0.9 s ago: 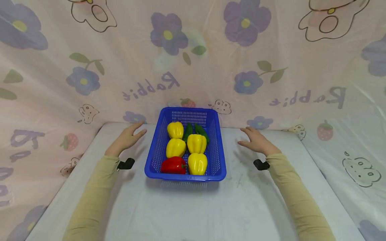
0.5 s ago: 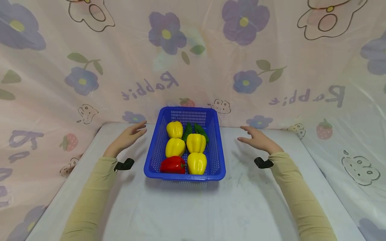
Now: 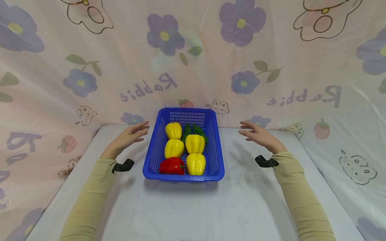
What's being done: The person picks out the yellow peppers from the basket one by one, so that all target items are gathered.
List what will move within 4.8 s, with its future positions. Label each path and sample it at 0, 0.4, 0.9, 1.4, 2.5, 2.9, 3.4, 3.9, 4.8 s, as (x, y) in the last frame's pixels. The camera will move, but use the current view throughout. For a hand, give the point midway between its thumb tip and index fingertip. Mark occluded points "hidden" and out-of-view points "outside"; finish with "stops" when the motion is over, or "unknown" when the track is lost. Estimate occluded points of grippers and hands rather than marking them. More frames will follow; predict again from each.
left hand: (149, 127) (150, 127) (151, 131) (152, 133) (155, 138) stops
right hand: (242, 127) (240, 124) (231, 124) (216, 131) (195, 144) (193, 147) (193, 150) (193, 154) (193, 155)

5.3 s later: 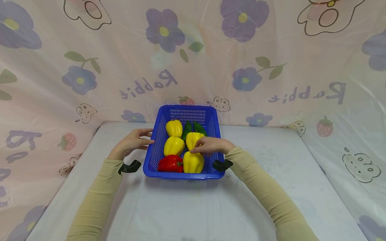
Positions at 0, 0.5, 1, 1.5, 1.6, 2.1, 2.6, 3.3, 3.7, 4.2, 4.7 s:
yellow bell pepper: (194, 162) (194, 163) (194, 163) (195, 162) (195, 162) (197, 159) (201, 148) (221, 131) (231, 131) (234, 135) (230, 137)
right hand: (194, 153) (195, 155) (196, 157) (196, 158) (196, 157) (196, 153) (202, 140) (227, 122) (237, 123) (240, 127) (237, 129)

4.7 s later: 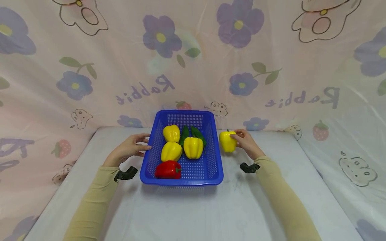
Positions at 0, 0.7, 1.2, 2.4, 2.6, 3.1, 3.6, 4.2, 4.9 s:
right hand: (234, 134) (235, 132) (235, 131) (236, 130) (237, 130) (238, 131) (247, 121) (238, 110) (215, 112)

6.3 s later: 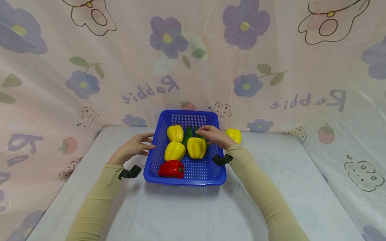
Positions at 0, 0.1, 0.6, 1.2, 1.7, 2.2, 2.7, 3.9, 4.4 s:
yellow bell pepper: (197, 148) (197, 148) (197, 148) (196, 149) (195, 149) (195, 150) (195, 151) (201, 135) (215, 130)
right hand: (198, 132) (198, 133) (196, 136) (197, 142) (197, 142) (197, 143) (196, 144) (206, 128) (220, 123)

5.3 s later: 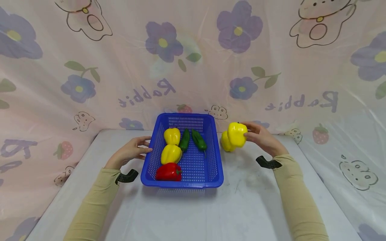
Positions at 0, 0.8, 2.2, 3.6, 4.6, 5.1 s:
yellow bell pepper: (237, 134) (248, 143) (247, 145) (246, 142) stops
right hand: (244, 130) (255, 138) (257, 141) (256, 138) (261, 125) (246, 113)

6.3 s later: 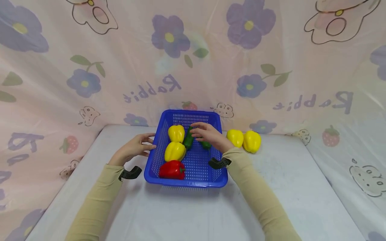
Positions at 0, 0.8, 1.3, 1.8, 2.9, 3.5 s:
right hand: (193, 129) (185, 137) (184, 140) (181, 144) (178, 150) (178, 151)

